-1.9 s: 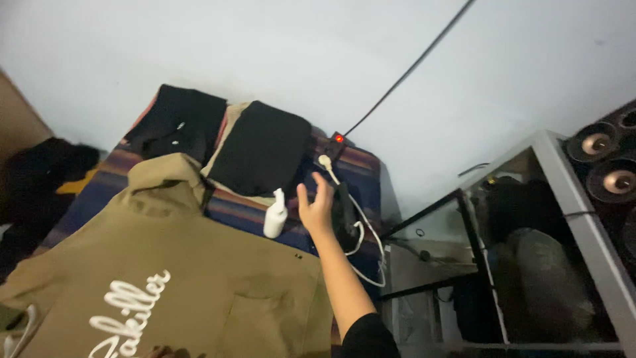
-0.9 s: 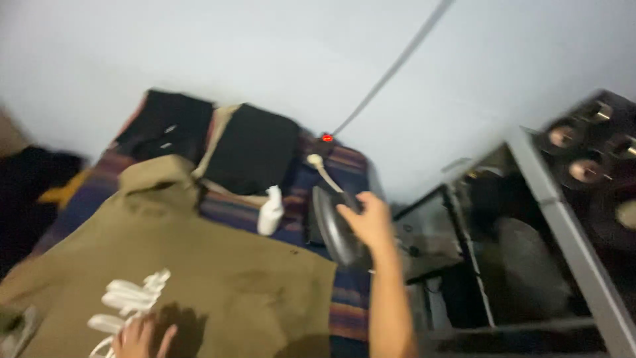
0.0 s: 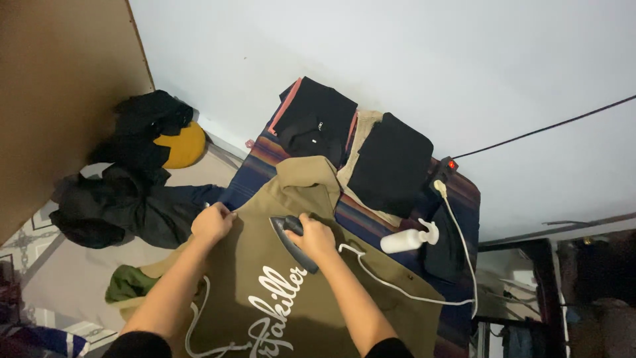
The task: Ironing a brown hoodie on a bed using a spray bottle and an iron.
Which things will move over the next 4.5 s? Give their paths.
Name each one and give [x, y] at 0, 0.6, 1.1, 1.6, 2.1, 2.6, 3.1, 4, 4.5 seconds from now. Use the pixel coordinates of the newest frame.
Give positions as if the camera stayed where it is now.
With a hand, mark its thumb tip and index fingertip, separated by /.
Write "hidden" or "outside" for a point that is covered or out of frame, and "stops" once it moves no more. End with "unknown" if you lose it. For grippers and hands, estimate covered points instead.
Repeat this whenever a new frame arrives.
black electric iron: [295, 242] [264, 217] [258, 227] [255, 239] [234, 231] [254, 240] [259, 241] [294, 236] [347, 266]
left hand: [235, 214]/[227, 215] [220, 229]/[212, 232] [209, 231]/[200, 233] [208, 228]/[202, 234] [204, 230]/[198, 235] [204, 230]/[200, 237] [204, 231]/[197, 237] [200, 227]/[193, 234] [265, 226]/[259, 205]
right hand: [286, 231]/[301, 219] [254, 205]/[270, 201] [247, 220]/[263, 215] [244, 234]/[260, 225] [224, 227]/[239, 216] [245, 244]/[260, 231] [248, 239]/[262, 227] [284, 225]/[300, 220] [339, 255]/[355, 253]

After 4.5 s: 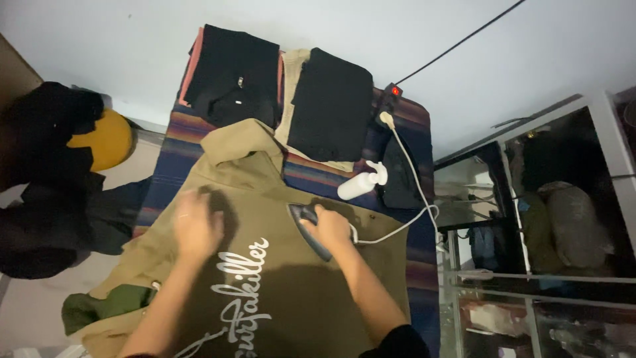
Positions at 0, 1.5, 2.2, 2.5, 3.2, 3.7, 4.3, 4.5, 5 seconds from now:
black electric iron: [312, 230] [305, 207] [294, 212] [321, 227] [311, 234] [402, 223] [413, 260] [393, 256] [397, 244]
left hand: [216, 214]/[202, 195] [243, 212]/[244, 193] [240, 210]/[240, 193] [242, 208]/[241, 193] [223, 221]/[203, 198] [302, 238]/[292, 212] [325, 211]/[321, 201] [329, 203]/[323, 195] [330, 197]/[325, 193]
right hand: [301, 221]/[317, 214] [295, 209]/[306, 195] [287, 216]/[297, 202] [312, 229]/[321, 216] [302, 236]/[313, 223] [401, 220]/[410, 217] [406, 256]/[418, 250] [388, 254]/[398, 244] [390, 247]/[399, 235]

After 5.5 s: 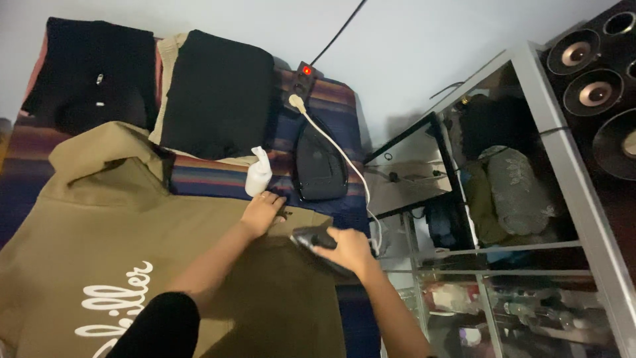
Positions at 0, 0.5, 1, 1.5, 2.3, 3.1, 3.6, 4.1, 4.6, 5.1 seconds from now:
black electric iron: [322, 249] [296, 244] [287, 233] [275, 233] [262, 218] [242, 225] [245, 214] [326, 238] [297, 287] [296, 281]
left hand: [282, 218]/[285, 201] [279, 201]/[279, 202] [221, 205]/[221, 192] [220, 196]/[219, 194] [191, 218]/[198, 197] [180, 221]/[193, 195] [186, 216]/[193, 200] [192, 218]/[190, 199] [243, 289]/[237, 266] [240, 283]/[240, 256]
right hand: [314, 248]/[330, 239] [282, 249]/[298, 237] [281, 242]/[291, 226] [268, 241]/[280, 225] [247, 219]/[262, 204] [235, 229]/[249, 212] [231, 206]/[249, 195] [315, 230]/[333, 220] [287, 271]/[307, 264] [287, 274]/[303, 263]

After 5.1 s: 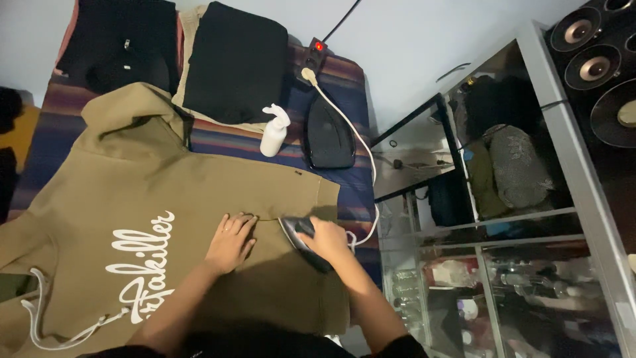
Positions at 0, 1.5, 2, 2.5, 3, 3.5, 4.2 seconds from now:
black electric iron: [306, 243] [248, 264] [231, 232] [223, 260] [206, 231] [205, 226] [235, 275]
left hand: [253, 242]/[253, 218] [134, 265]/[112, 241] [145, 267]/[124, 236] [147, 268]/[121, 236] [149, 274]/[120, 238] [151, 273]/[124, 237] [152, 268]/[124, 232]
right hand: [298, 235]/[313, 227] [242, 249]/[254, 251] [222, 207]/[235, 217] [212, 241]/[224, 249] [195, 212]/[207, 220] [196, 204]/[210, 210] [231, 251]/[248, 253]

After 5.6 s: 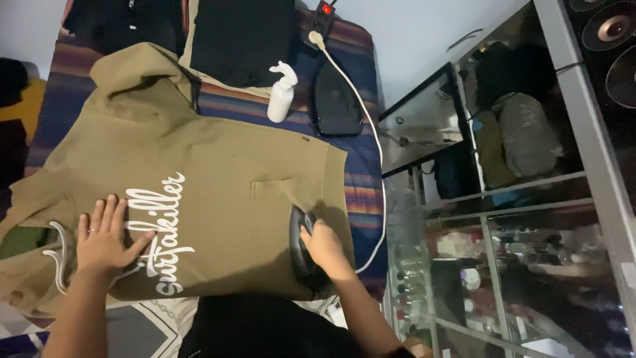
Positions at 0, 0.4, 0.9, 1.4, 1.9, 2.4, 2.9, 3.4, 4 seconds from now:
black electric iron: [307, 248] [300, 235] [321, 256] [372, 266] [375, 269] [313, 218] [319, 218] [313, 209] [107, 164]
left hand: [154, 234]/[121, 198] [243, 224]/[233, 198] [269, 222]/[258, 195] [322, 219]/[311, 192] [332, 222]/[313, 192] [268, 210]/[256, 185] [266, 208]/[252, 180] [144, 235]/[111, 221] [79, 218]/[56, 232]
right hand: [301, 228]/[316, 229] [291, 217]/[306, 219] [317, 239]/[331, 240] [372, 253]/[381, 256] [379, 254]/[386, 266] [307, 200]/[321, 202] [309, 201]/[323, 201] [300, 204]/[316, 193] [114, 192]/[119, 164]

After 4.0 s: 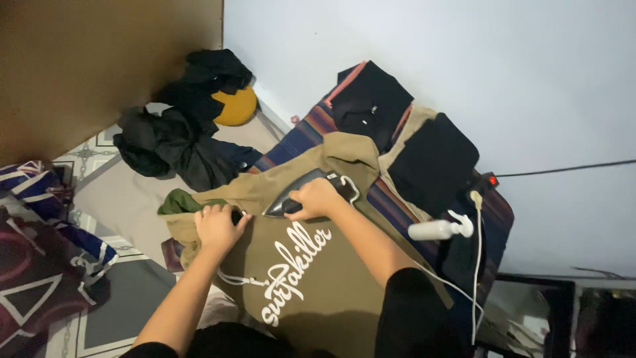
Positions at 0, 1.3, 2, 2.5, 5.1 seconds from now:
black electric iron: [297, 197] [278, 212] [308, 196] [350, 239] [462, 266]
left hand: [248, 215]/[228, 213] [242, 220]/[234, 215] [237, 219]/[231, 215] [234, 219]/[226, 213] unknown
right hand: [288, 218]/[302, 201] [276, 239]/[280, 219] [294, 195]/[309, 188] [343, 224]/[356, 226] [471, 260]/[487, 262]

